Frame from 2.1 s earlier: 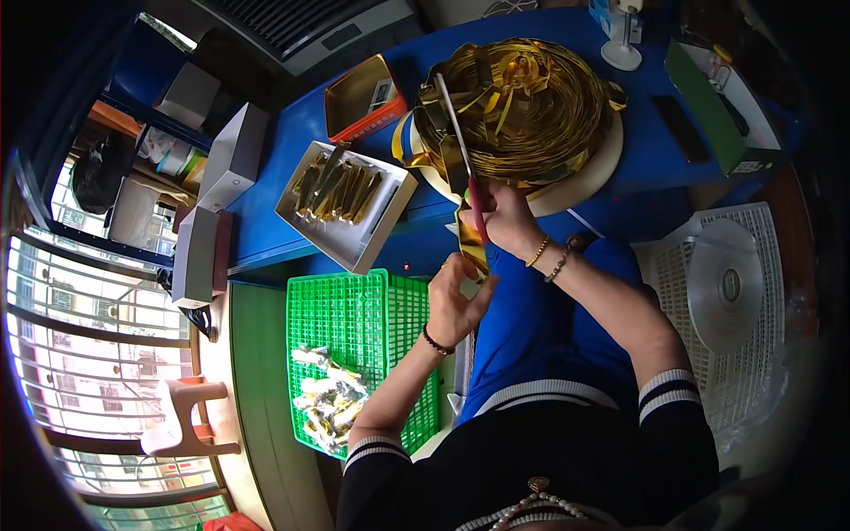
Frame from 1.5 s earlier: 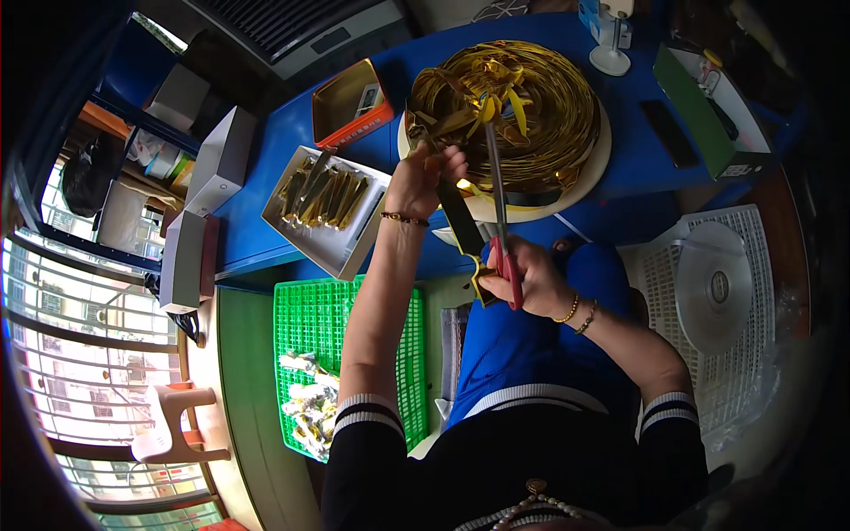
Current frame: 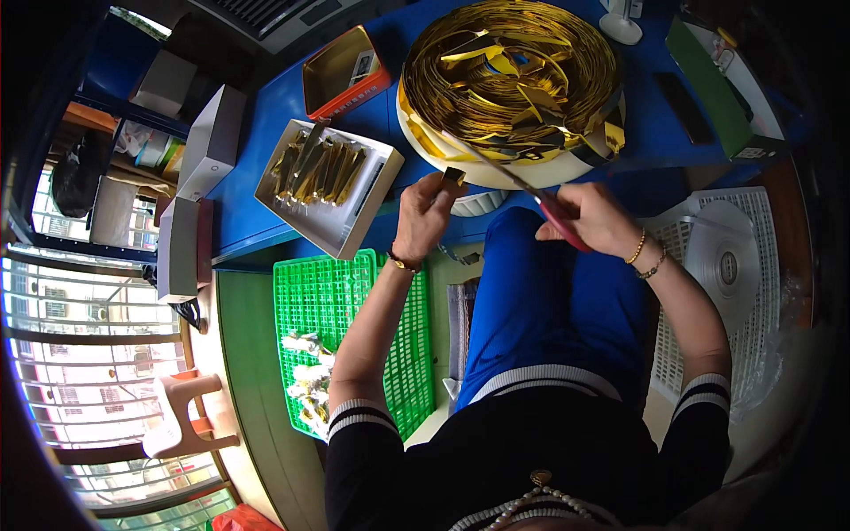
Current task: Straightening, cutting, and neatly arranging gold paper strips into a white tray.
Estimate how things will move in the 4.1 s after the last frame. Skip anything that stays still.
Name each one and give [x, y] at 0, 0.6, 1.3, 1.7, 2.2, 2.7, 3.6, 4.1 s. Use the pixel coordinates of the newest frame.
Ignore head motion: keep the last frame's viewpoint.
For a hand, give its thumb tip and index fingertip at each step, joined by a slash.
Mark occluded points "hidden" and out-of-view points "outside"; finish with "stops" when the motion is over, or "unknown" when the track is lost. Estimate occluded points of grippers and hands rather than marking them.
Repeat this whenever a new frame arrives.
red-handled scissors: [534, 192] [545, 89] [579, 114] stops
gold paper strip: [449, 183] [482, 189] [461, 226] [473, 249] [500, 225] [465, 172] [452, 206] [482, 212]
left hand: [453, 189]/[462, 190] [480, 191]/[482, 186] [437, 203]/[455, 195] [452, 212]/[472, 210] [529, 234]/[539, 222] [488, 166]/[497, 191] [404, 162]/[462, 156] [512, 225]/[516, 220]
right hand: [545, 229]/[559, 222] [560, 113]/[573, 102] [484, 276]/[487, 266] [482, 272]/[491, 268] [511, 216]/[514, 214] [510, 204]/[517, 153] [476, 230]/[480, 216] [488, 210]/[490, 196]

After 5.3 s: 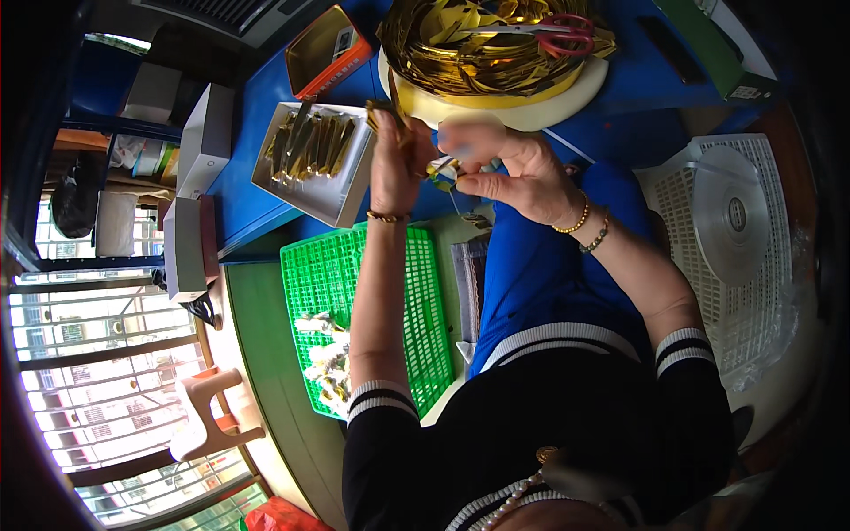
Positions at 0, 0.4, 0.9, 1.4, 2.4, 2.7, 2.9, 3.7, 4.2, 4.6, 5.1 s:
gold paper strip: [418, 149] [461, 151] [416, 161] [423, 139] [429, 146] [473, 155] [493, 163] [529, 196] [518, 214] [510, 233] [513, 212]
left hand: [372, 112]/[420, 128] [486, 150]/[498, 163] [346, 105]/[378, 116] [411, 121]/[452, 133] [442, 132]/[462, 147] [484, 156]/[500, 156] [529, 183]/[523, 175] [550, 206]/[555, 225] [518, 201]/[530, 206] [516, 206]/[523, 208] [517, 203]/[523, 209]
right hand: [459, 188]/[461, 177] [461, 141]/[458, 126] [475, 228]/[473, 207] [470, 177]/[466, 168] [493, 226]/[486, 196] [545, 123]/[510, 154] [545, 113]/[502, 155] [525, 189]/[512, 175] [527, 195]/[530, 144] [514, 200]/[503, 192] [524, 198]/[518, 181]

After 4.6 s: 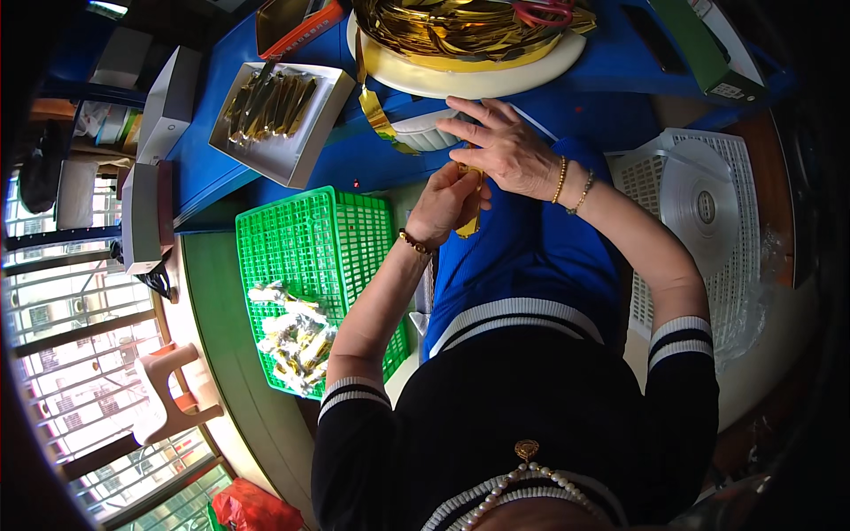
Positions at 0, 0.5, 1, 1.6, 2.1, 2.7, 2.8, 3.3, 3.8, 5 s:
gold paper strip: [467, 199] [472, 178] [461, 168] [458, 152] [470, 183] [497, 198] [500, 200] [487, 226] [488, 238] [463, 200]
left hand: [475, 172]/[482, 175] [476, 170]/[482, 176] [470, 177]/[473, 158] [453, 161]/[457, 163] [484, 197]/[464, 153] [498, 201]/[508, 209] [505, 210]/[507, 215] [499, 226]/[501, 232] [501, 243]/[500, 237] [456, 180]/[470, 179]
right hand: [472, 165]/[462, 156] [484, 164]/[478, 145] [475, 171]/[482, 177] [473, 156]/[487, 149] [479, 158]/[485, 149] [496, 196]/[498, 183] [498, 199]/[499, 185] [496, 219]/[480, 206] [490, 234]/[481, 227] [477, 233]/[469, 215]

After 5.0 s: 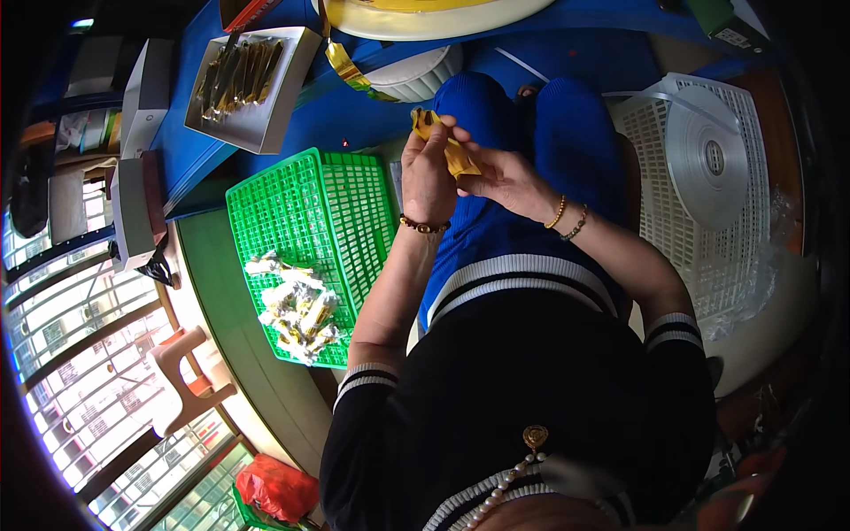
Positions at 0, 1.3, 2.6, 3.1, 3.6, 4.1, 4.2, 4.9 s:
gold paper strip: [446, 146] [439, 123] [418, 114] [434, 110] [476, 138] [486, 148] [497, 141] [498, 145]
clear plastic sleeve: hidden hidden hidden hidden [427, 163] [447, 167] [446, 140] [437, 122]
left hand: [437, 124]/[452, 122] [410, 99]/[419, 91] [284, 101]/[279, 104] [249, 88]/[252, 89] [442, 167]/[447, 169] [446, 157]/[447, 164] [439, 146]/[442, 152] [422, 106]/[420, 125]
right hand: [463, 180]/[455, 161] [452, 153]/[457, 133] [430, 134]/[443, 128] [445, 133]/[458, 127] [486, 153]/[497, 147] [503, 165]/[514, 158] [514, 161]/[526, 154] [518, 165]/[532, 159]

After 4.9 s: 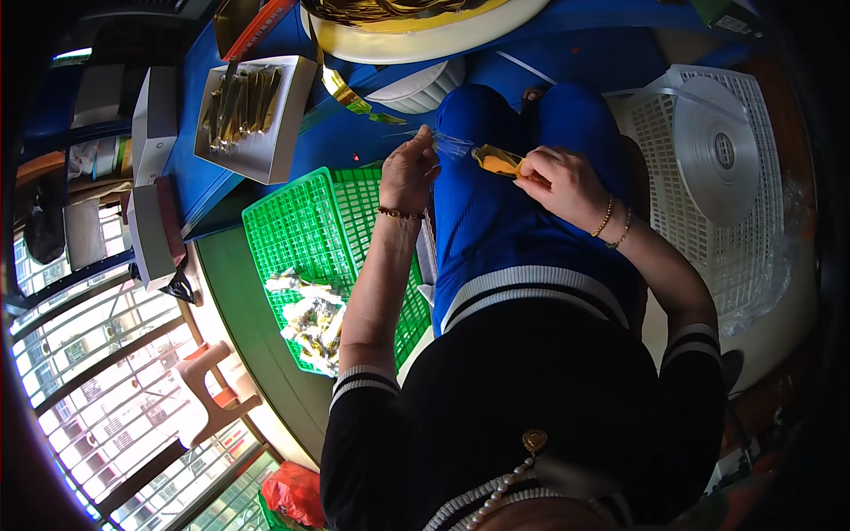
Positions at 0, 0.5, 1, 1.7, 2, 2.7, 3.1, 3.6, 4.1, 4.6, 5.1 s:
gold paper strip: [499, 162] [485, 156] [474, 155] [458, 151] [436, 138] [430, 147] [441, 143] [408, 127] [185, 109] [212, 121] hidden
gold paper strip: hidden hidden hidden hidden hidden hidden hidden hidden [310, 86] [316, 85] [229, 45]
clear plastic sleeve: [438, 141] [438, 137] [410, 131] [400, 129] [420, 132] [426, 145] [436, 142] [403, 125] [185, 109] [212, 121] hidden
large coil of gold paper: [409, 9] [409, 9] [409, 9] [409, 9] [409, 9] [409, 9] [409, 9] [409, 9] [409, 9] [409, 9] outside
left hand: [421, 126]/[421, 146] [437, 130]/[443, 144] [446, 112]/[459, 108] [427, 113]/[436, 112] [452, 124]/[467, 123] [457, 142]/[481, 141] [462, 143]/[477, 149] [408, 125]/[433, 114] [202, 106]/[194, 117] [319, 42]/[310, 43] outside
right hand: [521, 180]/[534, 174] [504, 172]/[514, 167] [477, 171]/[488, 158] [485, 167]/[474, 152] [482, 165]/[474, 158] [472, 163]/[465, 158] [478, 158]/[468, 154] [471, 186]/[457, 164] [504, 17]/[496, 3] outside outside

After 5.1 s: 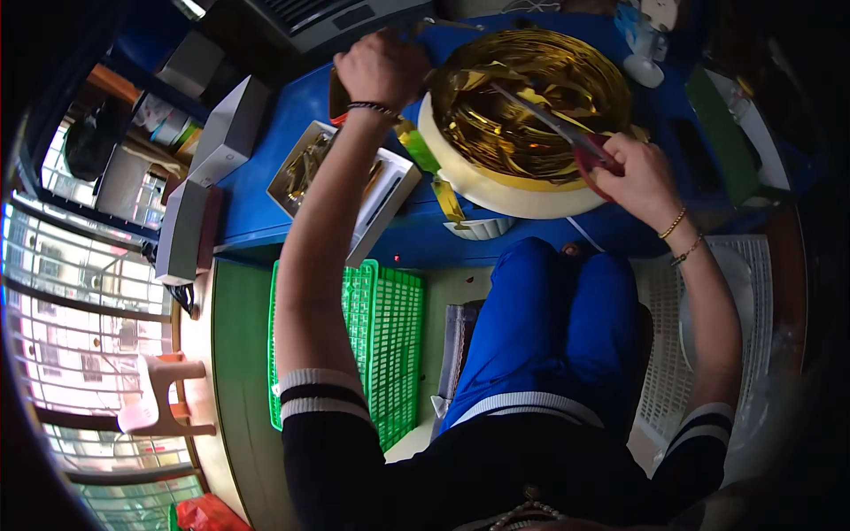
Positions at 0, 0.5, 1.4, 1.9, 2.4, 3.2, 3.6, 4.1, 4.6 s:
red-handled scissors: [571, 135] [538, 239] [473, 378] [470, 396] [464, 401] [519, 345] [514, 332] [548, 189] [574, 117]
gold paper strip: [417, 143] [378, 301] [514, 300] [448, 324] [438, 336] [440, 319] [457, 313] [401, 285] [415, 247]
large coil of gold paper: [531, 106] [548, 105] [542, 150] stops
left hand: [411, 47]/[394, 51] [354, 356]/[348, 347] [508, 258]/[509, 264] [429, 281]/[425, 299] [447, 347]/[443, 345] [446, 307]/[459, 311] [460, 307]/[471, 315] [389, 248]/[404, 243] [405, 230]/[426, 227]
right hand: [602, 170]/[611, 160] [554, 274]/[560, 269] [503, 401]/[510, 384] [500, 410]/[508, 395] [493, 413]/[505, 399] [536, 386]/[541, 366] [525, 374]/[537, 356] [570, 229]/[582, 216] [580, 135]/[588, 112]

